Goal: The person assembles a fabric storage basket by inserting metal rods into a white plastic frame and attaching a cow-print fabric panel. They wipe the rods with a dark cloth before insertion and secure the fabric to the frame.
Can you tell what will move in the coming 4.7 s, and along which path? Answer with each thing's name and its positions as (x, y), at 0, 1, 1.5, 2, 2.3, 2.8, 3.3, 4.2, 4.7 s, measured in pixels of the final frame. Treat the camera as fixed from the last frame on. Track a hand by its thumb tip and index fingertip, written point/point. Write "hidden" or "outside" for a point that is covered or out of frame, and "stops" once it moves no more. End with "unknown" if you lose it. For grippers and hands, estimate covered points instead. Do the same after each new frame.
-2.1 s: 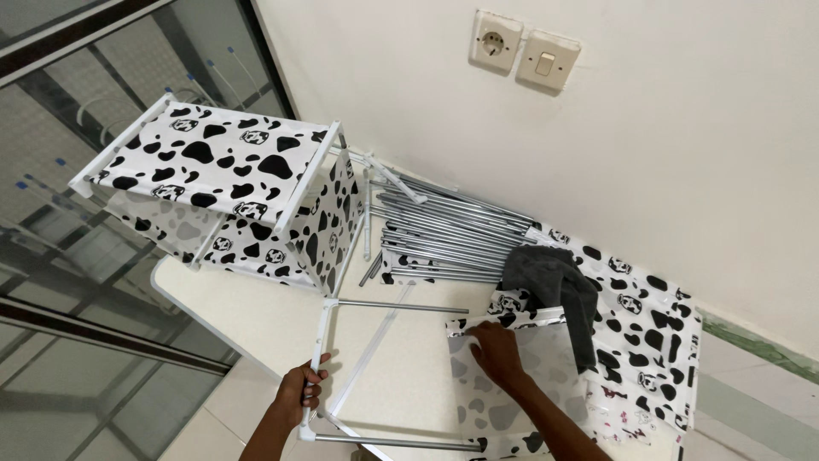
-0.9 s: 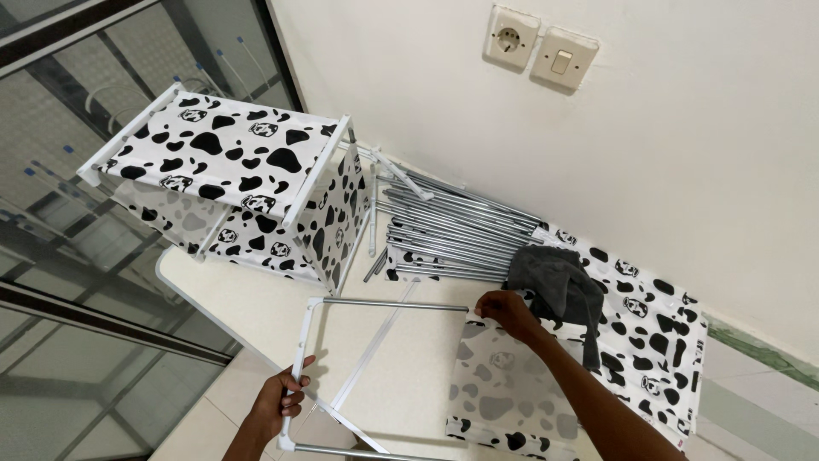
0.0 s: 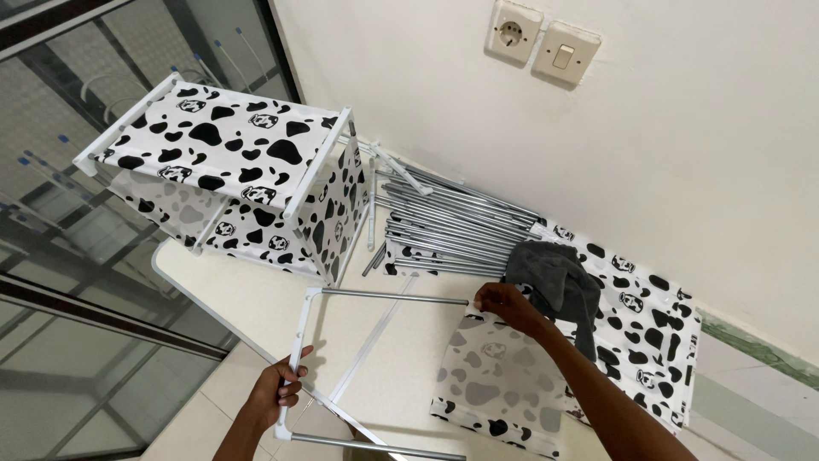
white plastic frame with two metal rods: (294, 360) (294, 344) (296, 345) (288, 339) (285, 339) (287, 339) (291, 324) (290, 310) (288, 300)
cow-print fabric panel: (503, 378) (501, 381) (496, 381) (494, 379) (493, 377) (492, 384) (481, 358) (495, 324) (521, 339)
left hand: (291, 379)/(309, 353) (289, 370)/(307, 335) (291, 368)/(310, 337) (283, 365)/(302, 332) (281, 363)/(299, 329) (284, 365)/(301, 333) (286, 352)/(307, 317) (287, 342)/(306, 304) (284, 332)/(303, 294)
right hand: (474, 304)/(477, 307) (474, 313)/(474, 313) (475, 310)/(474, 311) (478, 309)/(480, 308) (480, 301)/(483, 306) (475, 312)/(478, 313) (508, 301)/(502, 293) (509, 285)/(504, 284) (507, 288)/(502, 282)

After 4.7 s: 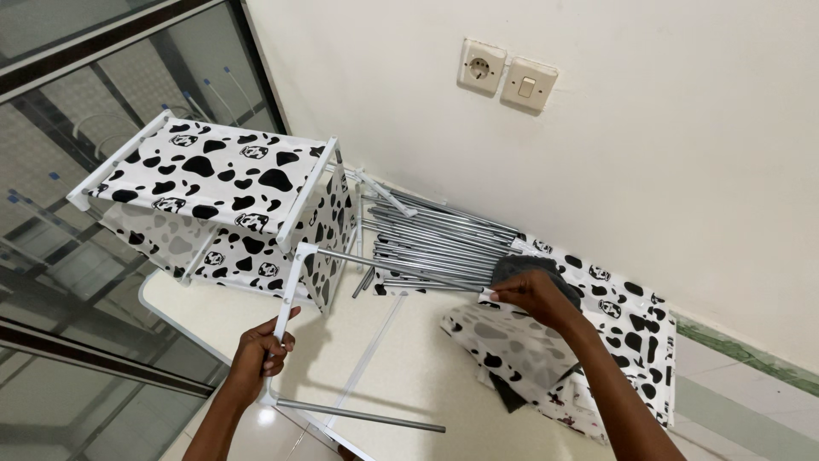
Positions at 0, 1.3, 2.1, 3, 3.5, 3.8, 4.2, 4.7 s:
white plastic frame with two metal rods: (282, 320) (312, 333) (350, 332) (358, 329) (353, 318) (356, 317) (351, 320) (346, 315)
cow-print fabric panel: (509, 346) (495, 331) (528, 312) (526, 314) (525, 313) (527, 313) (523, 316) (520, 312)
left hand: (278, 351)/(296, 313) (311, 352)/(324, 326) (353, 342)/(361, 324) (493, 401)/(485, 375) (474, 375)/(475, 367) (478, 373)/(479, 365) (475, 378)/(472, 364) (356, 348)/(327, 346)
right hand: (493, 298)/(489, 293) (433, 363)/(433, 339) (524, 373)/(528, 369) (501, 381)/(490, 369) (500, 372)/(498, 369) (499, 371)/(499, 367) (490, 374)/(489, 372) (486, 378)/(482, 373)

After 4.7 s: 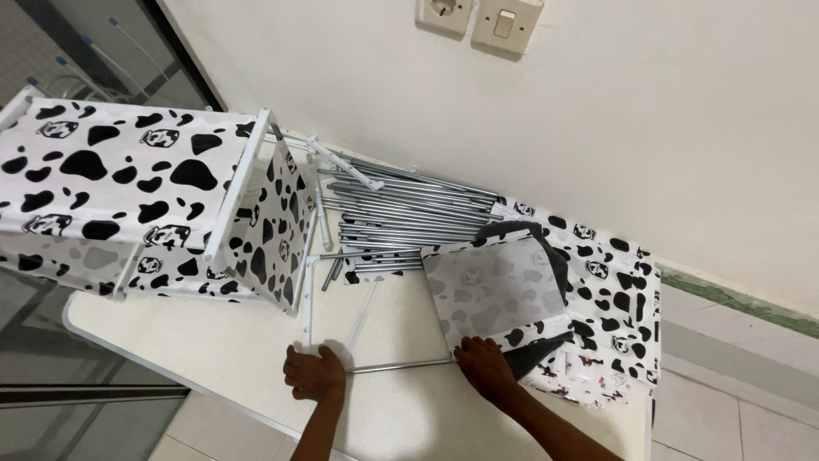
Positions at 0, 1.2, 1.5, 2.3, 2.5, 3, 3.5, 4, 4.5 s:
white plastic frame with two metal rods: (307, 311) (312, 317) (314, 318) (310, 286) (316, 292) (331, 300) (330, 299) (340, 294) (349, 297)
cow-print fabric panel: (495, 291) (488, 304) (492, 306) (500, 299) (521, 318) (549, 300) (529, 255) (525, 252) (533, 263)
left hand: (322, 346)/(289, 348) (318, 363)/(300, 350) (326, 336)/(317, 327) (315, 319)/(322, 301) (316, 332)/(324, 315) (337, 345)/(342, 326) (349, 345)/(351, 327) (357, 336)/(360, 318) (363, 341)/(368, 320)
right hand: (464, 363)/(459, 358) (425, 332)/(442, 336) (424, 316)/(434, 317) (436, 296)/(456, 301) (447, 268)/(467, 274) (478, 241)/(485, 253) (483, 288)/(500, 291) (473, 285)/(483, 290) (472, 256)/(481, 266)

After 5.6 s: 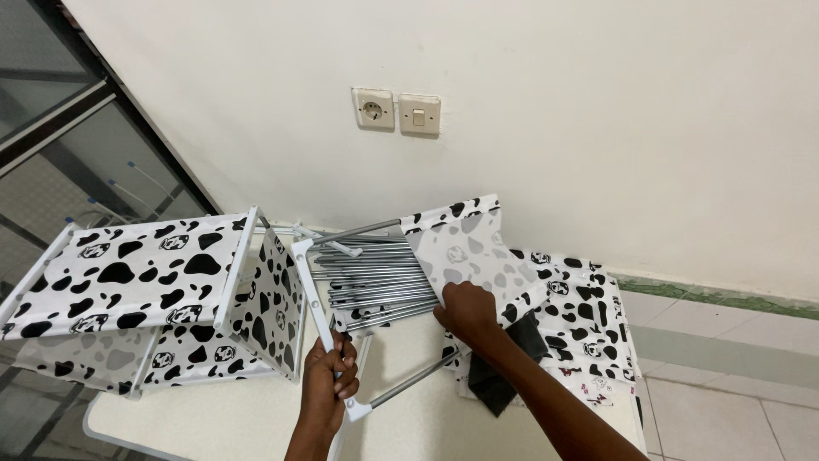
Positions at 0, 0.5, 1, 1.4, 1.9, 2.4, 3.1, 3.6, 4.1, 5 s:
white plastic frame with two metal rods: (322, 327) (344, 327) (342, 322) (354, 314) (350, 311) (351, 319) (281, 336) (180, 331) outside outside
cow-print fabric panel: (470, 266) (489, 289) (471, 272) (456, 276) (428, 262) (413, 269) (358, 283) (290, 301) outside outside
left hand: (345, 363)/(339, 347) (364, 366)/(359, 350) (363, 357)/(358, 342) (377, 349)/(370, 335) (352, 318)/(367, 300) (350, 324)/(360, 306) (277, 333)/(293, 314) (115, 367)/(192, 321) (142, 358)/(155, 351) outside
right hand: (440, 305)/(454, 304) (426, 285)/(450, 287) (422, 293)/(438, 298) (406, 297)/(419, 303) (374, 305)/(382, 310) (364, 311)/(374, 317) (480, 270)/(482, 239) (405, 351)/(403, 343) (148, 371)/(150, 354) (77, 223)/(87, 194)

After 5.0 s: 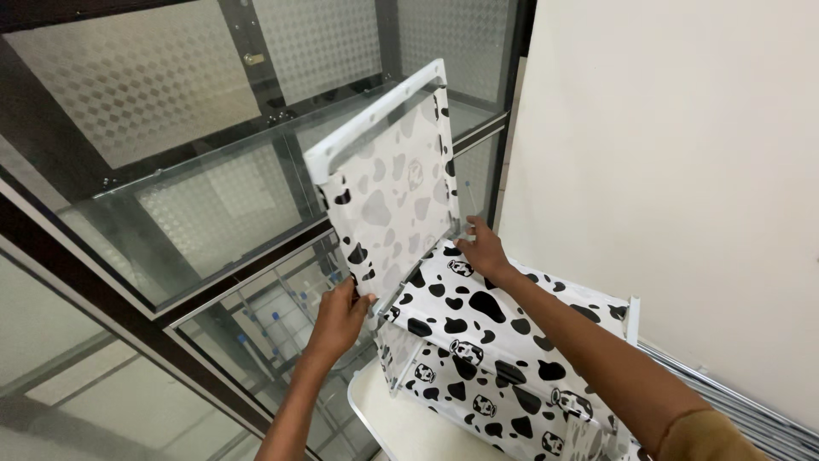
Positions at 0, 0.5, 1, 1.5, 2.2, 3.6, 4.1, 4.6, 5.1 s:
white plastic frame with two metal rods: (380, 111) (397, 119) (379, 117) (389, 126) (398, 125) (395, 127) (402, 127) (385, 129) hidden
cow-print fabric panel: (395, 199) (399, 206) (388, 203) (399, 213) (405, 215) (405, 218) (406, 212) (353, 218) (353, 218)
left hand: (372, 295)/(361, 301) (378, 299)/(373, 296) (380, 303)/(374, 294) (381, 311)/(374, 304) (381, 306)/(374, 309) (384, 309)/(372, 314) (387, 310)/(375, 302) (457, 366)/(422, 339) outside
right hand: (455, 242)/(467, 218) (442, 224)/(442, 219) (445, 224)/(446, 221) (449, 224)/(447, 220) (444, 230)/(449, 228) (449, 227)/(450, 224) (449, 241)/(453, 227) (641, 368)/(640, 339) outside

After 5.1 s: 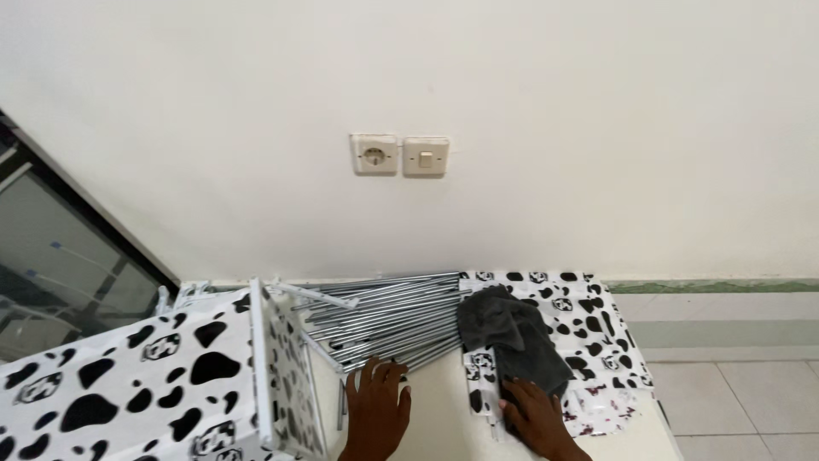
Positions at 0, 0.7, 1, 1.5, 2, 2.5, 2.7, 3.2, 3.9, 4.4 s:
dark gray cloth: (512, 343) (570, 351) (581, 354) (621, 345) outside outside outside outside outside outside
white plastic connector bar: (320, 351) (320, 351) (345, 333) (427, 334) (499, 358) (474, 382) (484, 391) (492, 397) (458, 402) (468, 415)
left hand: (405, 392)/(403, 370) (405, 386)/(381, 379) (377, 348)/(364, 359) (434, 401)/(434, 389) (485, 442)/(481, 439) (440, 448)/(452, 440) (453, 449)/(460, 441) (456, 447)/(465, 448) outside/(412, 455) (472, 449)/(465, 424)
right hand: (502, 402)/(508, 384) (517, 379)/(527, 328) (551, 390)/(552, 350) (606, 320)/(595, 325) outside/(494, 420) (498, 460)/(478, 415) (517, 437)/(492, 391) (528, 432)/(497, 407) (627, 373)/(609, 352) outside/(484, 409)

